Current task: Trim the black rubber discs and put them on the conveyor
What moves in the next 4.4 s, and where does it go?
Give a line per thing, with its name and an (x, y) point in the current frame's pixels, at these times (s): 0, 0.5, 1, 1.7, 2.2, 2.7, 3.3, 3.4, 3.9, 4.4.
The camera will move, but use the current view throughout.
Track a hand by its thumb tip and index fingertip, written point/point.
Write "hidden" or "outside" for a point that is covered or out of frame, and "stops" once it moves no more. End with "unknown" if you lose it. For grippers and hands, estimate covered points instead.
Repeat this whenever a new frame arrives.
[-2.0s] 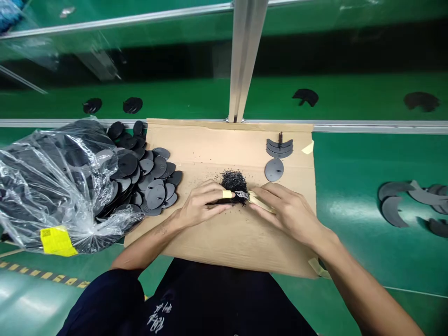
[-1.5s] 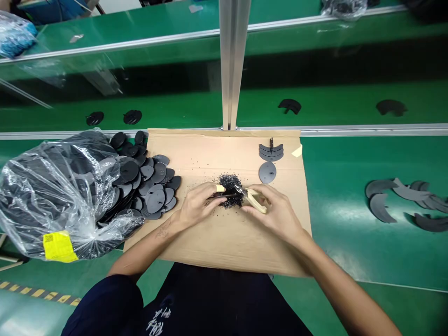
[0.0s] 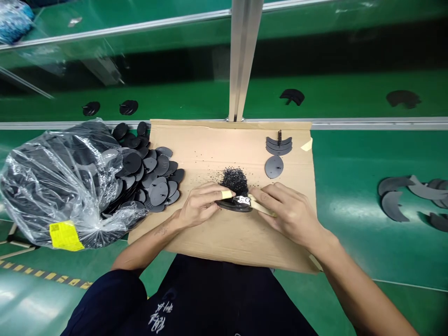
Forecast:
yellow-handled cutting pliers: (255, 203) (267, 202) (275, 212) (281, 215) (281, 212) (280, 215) (286, 210) stops
black rubber disc assembly: (234, 203) (234, 201) (238, 198) (195, 112) (191, 98) (188, 107) (173, 108) stops
black curved rubber piece: (292, 96) (292, 96) (292, 96) (292, 96) (292, 96) (292, 96) (292, 96) (292, 96) (311, 85) (255, 227)
left hand: (224, 198)/(237, 194) (221, 196)/(235, 192) (220, 192)/(233, 184) (194, 98)/(191, 94) (191, 98)/(189, 92) (194, 106)/(190, 102) (240, 141)/(237, 144) (268, 138)/(267, 143) (283, 99)/(294, 101) (179, 168)/(180, 163)
right hand: (256, 201)/(246, 192) (265, 202)/(260, 191) (267, 214)/(268, 196) (283, 204)/(278, 193) (282, 202)/(277, 191) (281, 204)/(276, 196) (282, 168)/(275, 170) (278, 168)/(270, 171) (288, 166)/(283, 153) (254, 190)/(246, 176)

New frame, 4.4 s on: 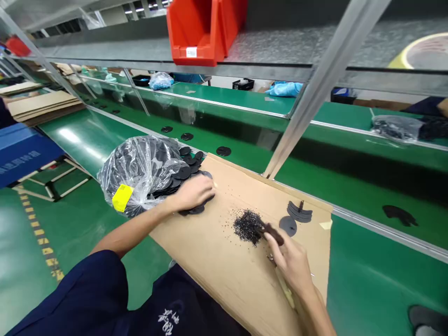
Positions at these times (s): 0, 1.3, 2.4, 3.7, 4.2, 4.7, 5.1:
yellow-handled cutting pliers: (281, 273) (281, 273) (281, 273) (281, 273) (281, 273) (277, 272) (272, 247)
black curved rubber piece: (272, 233) (257, 225) (251, 226) (249, 228) (250, 229) (238, 218) (244, 226)
black oval rubber disc: (206, 193) (247, 220) hidden hidden hidden hidden hidden
left hand: (213, 191)/(214, 188) (247, 218)/(250, 211) (253, 225)/(252, 219) (252, 229)/(256, 224) (253, 234)/(259, 224) (245, 222)/(247, 216) (251, 232)/(256, 225)
right hand: (266, 235)/(262, 222) (253, 221)/(255, 225) (250, 225)/(251, 231) (250, 230)/(246, 226) (249, 229)/(245, 227) (273, 277)/(276, 254) (270, 249)/(268, 231)

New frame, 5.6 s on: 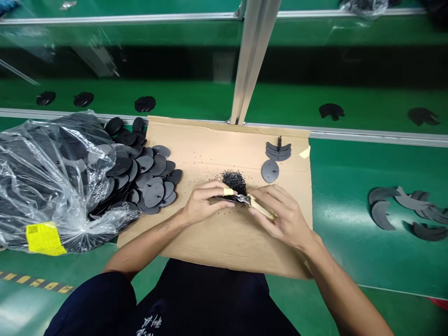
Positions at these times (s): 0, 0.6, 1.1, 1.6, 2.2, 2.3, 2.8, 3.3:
yellow-handled cutting pliers: (256, 204) (254, 204) (259, 203) (250, 220) (263, 206) (262, 206) (263, 200) (266, 197)
black curved rubber piece: (227, 199) (227, 200) (232, 196) (232, 198) (237, 199) (237, 201) (236, 203) (238, 192)
left hand: (237, 204)/(238, 193) (236, 204)/(237, 195) (237, 196)/(236, 192) (228, 194)/(242, 192) (227, 199)/(239, 194) (228, 202)/(240, 196) (231, 206)/(242, 199) (232, 195)/(232, 195)
right hand: (250, 207)/(243, 191) (249, 207)/(243, 193) (256, 203)/(252, 193) (250, 209)/(241, 205) (261, 199)/(250, 188) (260, 199)/(247, 188) (268, 193)/(252, 190) (251, 199)/(250, 187)

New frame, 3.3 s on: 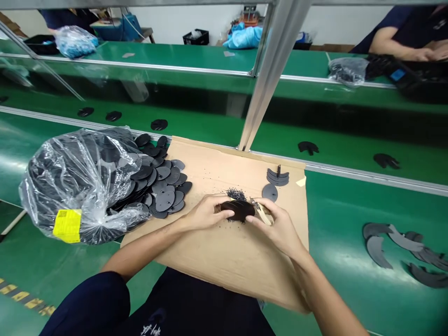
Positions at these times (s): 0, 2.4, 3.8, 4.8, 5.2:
yellow-handled cutting pliers: (262, 213) (265, 245) stops
black curved rubber piece: (238, 210) (186, 130) stops
black curved rubber piece: (308, 147) (297, 141) (220, 199) (237, 179) (236, 180)
black oval rubber disc: hidden (166, 200) (225, 178) (232, 174) hidden
left hand: (234, 209)/(234, 210) (170, 198)/(172, 199) (224, 179)/(223, 177) (237, 174)/(235, 165) (238, 176)/(240, 167)
right hand: (250, 214)/(250, 204) (298, 140)/(297, 144) (219, 203)/(223, 191) (234, 184)/(237, 182) (238, 181)/(243, 189)

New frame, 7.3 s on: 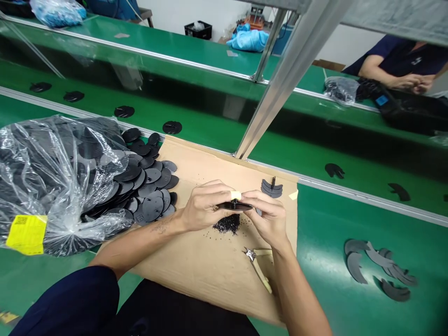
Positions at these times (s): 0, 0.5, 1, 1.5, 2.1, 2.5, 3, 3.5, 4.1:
yellow-handled cutting pliers: (257, 264) (257, 264) (257, 264) (257, 264) (259, 253) (239, 216) (239, 216) (255, 228) (260, 238)
black curved rubber piece: (234, 205) (234, 203) (226, 216) (227, 213) (215, 204) (213, 208) (212, 212) (223, 218) (228, 223)
left hand: (245, 210)/(246, 199) (243, 213)/(248, 195) (243, 221)/(241, 217) (236, 215)/(237, 206) (222, 206)/(225, 199) (221, 212)/(224, 204) (220, 214)/(223, 206) (227, 220)/(232, 212) (220, 218)/(232, 217)
right hand: (240, 202)/(232, 199) (242, 203)/(236, 202) (244, 218)/(242, 214) (242, 238)/(245, 217) (257, 251)/(252, 236) (236, 219)/(235, 208) (236, 219)/(234, 209) (247, 228)/(249, 220) (246, 229)/(242, 224)

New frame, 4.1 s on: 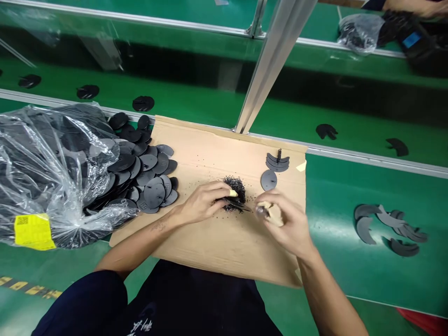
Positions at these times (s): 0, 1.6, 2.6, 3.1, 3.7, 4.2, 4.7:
yellow-handled cutting pliers: (270, 214) (265, 215) (266, 241) stops
black curved rubber piece: (326, 131) (326, 131) (326, 131) (318, 125) (317, 186) (241, 186) (256, 160)
black oval rubber disc: hidden hidden hidden (153, 196) (163, 186) (211, 158) (231, 153)
left hand: (226, 198)/(238, 196) (230, 180)/(233, 173) (186, 122)/(186, 122) (156, 189)/(161, 187) (160, 194)/(165, 184) (224, 158)/(225, 154) (254, 148)/(242, 152)
right hand: (254, 206)/(249, 202) (259, 204)/(251, 205) (307, 178)/(300, 174) (319, 120)/(315, 130) (306, 163)/(315, 184) (239, 170)/(241, 168) (251, 149)/(251, 146)

